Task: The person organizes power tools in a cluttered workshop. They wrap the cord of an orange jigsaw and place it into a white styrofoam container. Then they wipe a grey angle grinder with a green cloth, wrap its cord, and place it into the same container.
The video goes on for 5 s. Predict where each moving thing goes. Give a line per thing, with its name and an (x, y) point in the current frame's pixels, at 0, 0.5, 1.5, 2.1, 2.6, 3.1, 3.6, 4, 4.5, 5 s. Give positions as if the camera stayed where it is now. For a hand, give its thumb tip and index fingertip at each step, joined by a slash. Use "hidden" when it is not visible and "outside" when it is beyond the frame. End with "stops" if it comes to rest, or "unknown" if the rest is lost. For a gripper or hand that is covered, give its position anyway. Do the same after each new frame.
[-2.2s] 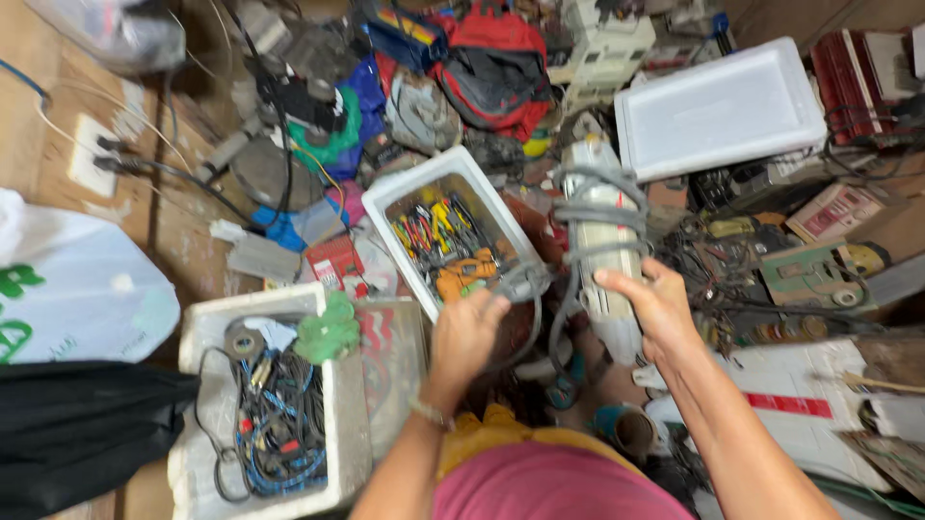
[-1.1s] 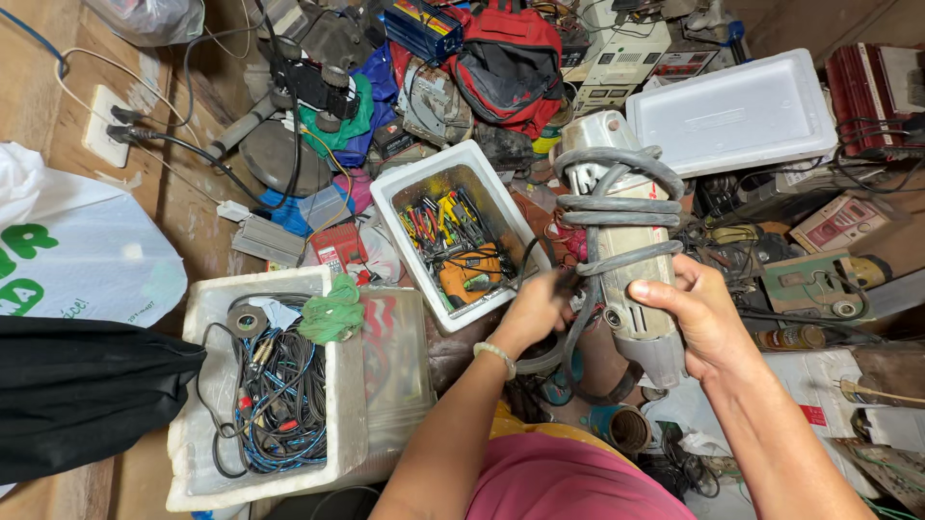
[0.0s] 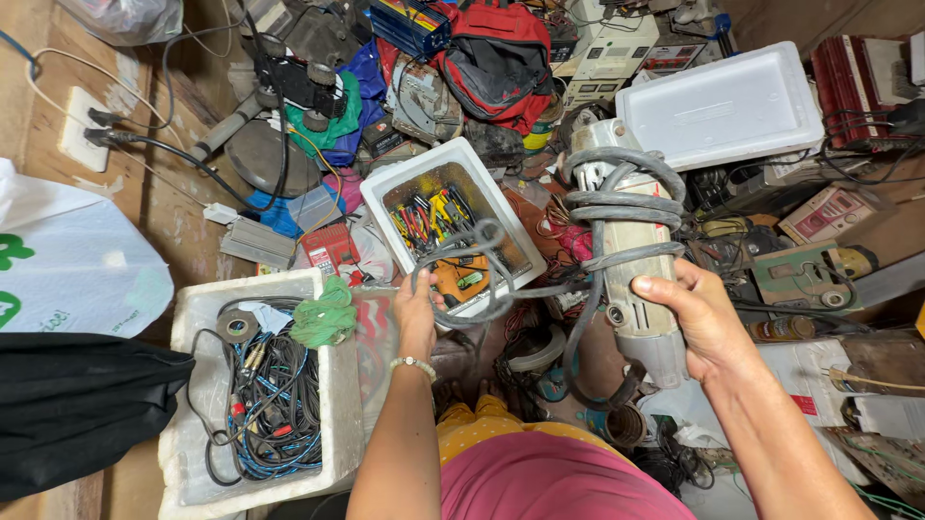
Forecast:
grey angle grinder with cord: (633, 248) (652, 244) (606, 248) (594, 266) (576, 314) (557, 362) (584, 314) (583, 286) (537, 344) (542, 357)
left hand: (423, 271)/(431, 272) (352, 262)/(371, 272) (584, 308)/(570, 255) (521, 334)/(498, 330) (553, 325)/(540, 306) (592, 243)/(550, 240) (509, 323)/(501, 320) (507, 381)/(483, 376) (575, 331)/(578, 296) (547, 279)/(543, 284)
right hand: (640, 285)/(629, 272) (665, 268)/(637, 262) (625, 301)/(620, 264) (621, 310)/(637, 245) (587, 348)/(592, 296) (605, 396)/(582, 314) (627, 377)/(623, 300) (593, 316)/(613, 291) (574, 379)/(580, 308) (603, 392)/(591, 260)

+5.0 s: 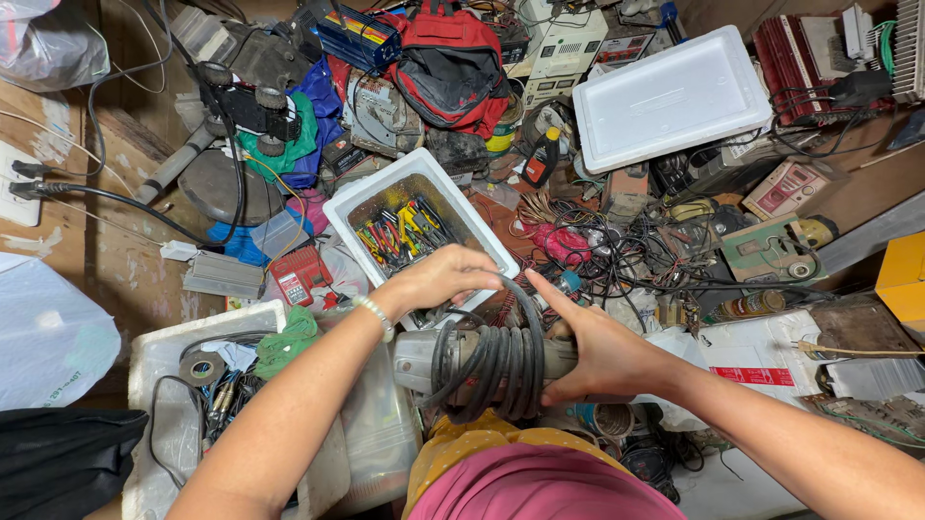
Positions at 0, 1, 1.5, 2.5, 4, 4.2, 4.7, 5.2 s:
grey angle grinder with cord: (494, 367) (504, 313) (498, 370) (511, 281) (497, 72) (500, 95) (493, 135) (573, 188)
left hand: (496, 285)/(494, 290) (501, 368)/(479, 358) (534, 342)/(514, 298) (460, 371)/(445, 383) (476, 189)/(432, 106) (475, 224)/(437, 181) (472, 250)/(476, 205) (444, 200)/(412, 192)
right hand: (552, 398)/(533, 264) (528, 350)/(546, 290) (537, 375)/(533, 295) (537, 273)/(512, 296) (517, 82)/(489, 60) (536, 84)/(502, 64) (560, 111)/(498, 102) (612, 176)/(576, 151)

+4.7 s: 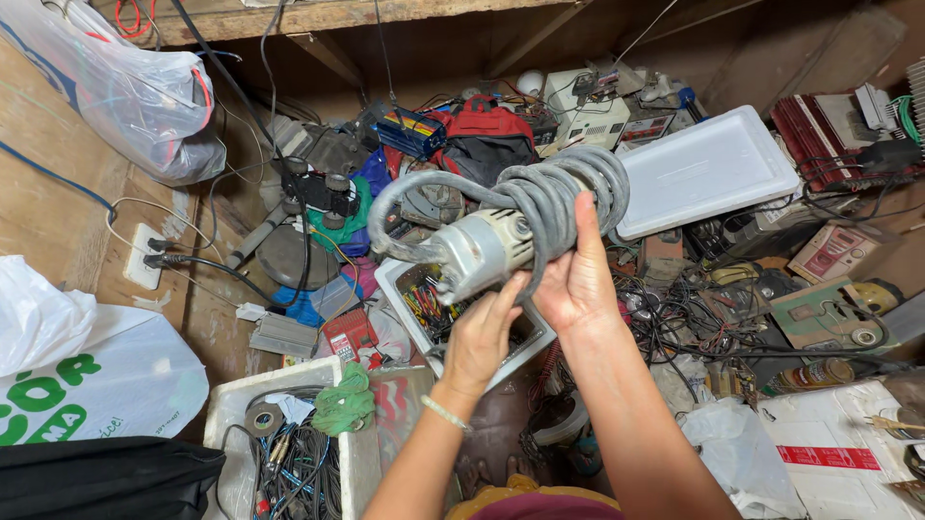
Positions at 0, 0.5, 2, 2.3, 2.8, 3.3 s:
grey angle grinder with cord: (535, 214) (606, 256) (653, 241) (619, 251) (622, 248) (633, 246)
left hand: (518, 309)/(521, 271) (494, 266)/(465, 259) (601, 331)/(592, 315) (534, 323)/(527, 315) (495, 222)/(470, 202) (573, 242)/(570, 247)
right hand: (590, 197)/(538, 188) (639, 248)/(607, 225) (707, 226)/(676, 209) (707, 220)/(644, 205) (652, 231)/(624, 217) (642, 229)/(630, 223)

